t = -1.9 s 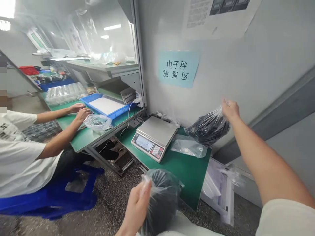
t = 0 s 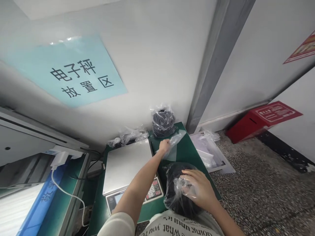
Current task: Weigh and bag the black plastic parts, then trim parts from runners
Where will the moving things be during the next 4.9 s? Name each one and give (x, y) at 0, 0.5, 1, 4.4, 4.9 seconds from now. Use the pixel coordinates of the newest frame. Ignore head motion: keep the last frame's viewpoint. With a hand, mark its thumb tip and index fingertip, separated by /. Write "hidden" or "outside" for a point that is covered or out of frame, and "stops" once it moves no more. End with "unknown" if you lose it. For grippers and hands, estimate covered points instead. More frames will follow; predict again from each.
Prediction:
large bag of black parts: (183, 190) (184, 159) hidden (172, 137) (172, 137)
empty clear plastic bag: (173, 143) (138, 145) (58, 205) hidden hidden
left hand: (172, 143)/(170, 144) (124, 158)/(127, 157) outside unknown
right hand: (183, 185)/(180, 177) (184, 136)/(181, 138) unknown

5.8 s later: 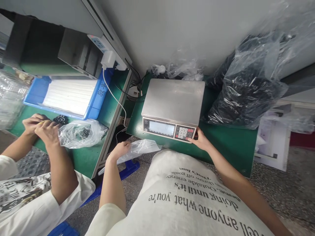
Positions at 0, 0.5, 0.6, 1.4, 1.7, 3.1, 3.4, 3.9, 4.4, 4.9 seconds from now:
empty clear plastic bag: (138, 149) (137, 148) (135, 145) (174, 104) (172, 105) (171, 101) stops
left hand: (129, 145)/(131, 149) (127, 143)/(129, 146) (123, 140)/(125, 143) (165, 113)/(170, 111) (163, 120)/(172, 114) (154, 130)/(155, 114) (153, 130)/(153, 113) (155, 130)/(154, 113) stops

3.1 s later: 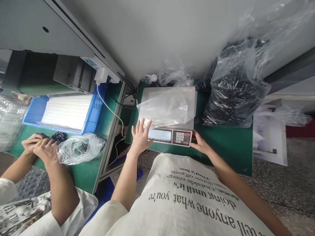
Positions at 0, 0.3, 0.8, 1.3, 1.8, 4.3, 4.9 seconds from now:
empty clear plastic bag: (165, 108) (165, 108) (165, 108) (165, 108) (165, 108) (224, 155) (228, 155)
small knotted bag of black parts: (151, 79) (151, 79) (151, 79) (151, 79) (151, 79) (157, 95) (173, 104)
left hand: (152, 137)/(151, 122) (150, 137)/(149, 121) (152, 137)/(150, 121) (152, 137)/(150, 122) (153, 138)/(151, 122) (145, 89)/(145, 88) (168, 109)/(163, 97)
right hand: (189, 143)/(189, 128) (187, 143)/(190, 128) (187, 142)/(189, 130) (186, 143)/(189, 129) (186, 142)/(189, 129) (248, 158)/(259, 150) (195, 139)/(197, 131)

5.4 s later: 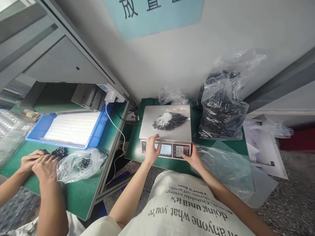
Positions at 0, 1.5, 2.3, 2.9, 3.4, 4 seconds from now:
right hand: (182, 153)/(189, 141) (184, 157)/(190, 144) (182, 154)/(191, 142) (180, 152)/(190, 142) (178, 155)/(192, 142) (187, 147)/(187, 140)

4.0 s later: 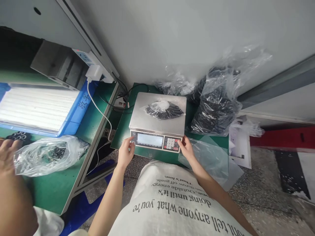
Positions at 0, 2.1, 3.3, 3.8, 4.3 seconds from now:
handful of black plastic parts: hidden hidden (266, 81) (194, 137) (188, 140)
left hand: (133, 143)/(134, 138) (140, 151)/(144, 147) (164, 146)/(163, 138) (192, 133)/(189, 132) (186, 134)/(182, 135)
right hand: (178, 140)/(179, 133) (216, 102)/(212, 95) (266, 82)/(269, 79) (200, 140)/(199, 136) (197, 142)/(194, 140)

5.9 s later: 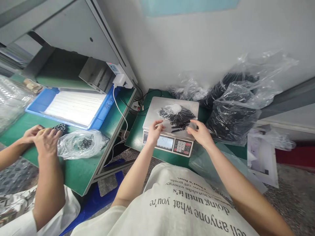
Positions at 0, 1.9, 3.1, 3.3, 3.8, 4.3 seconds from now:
left hand: (162, 125)/(163, 122) (160, 147)/(160, 148) (160, 149)/(160, 149) stops

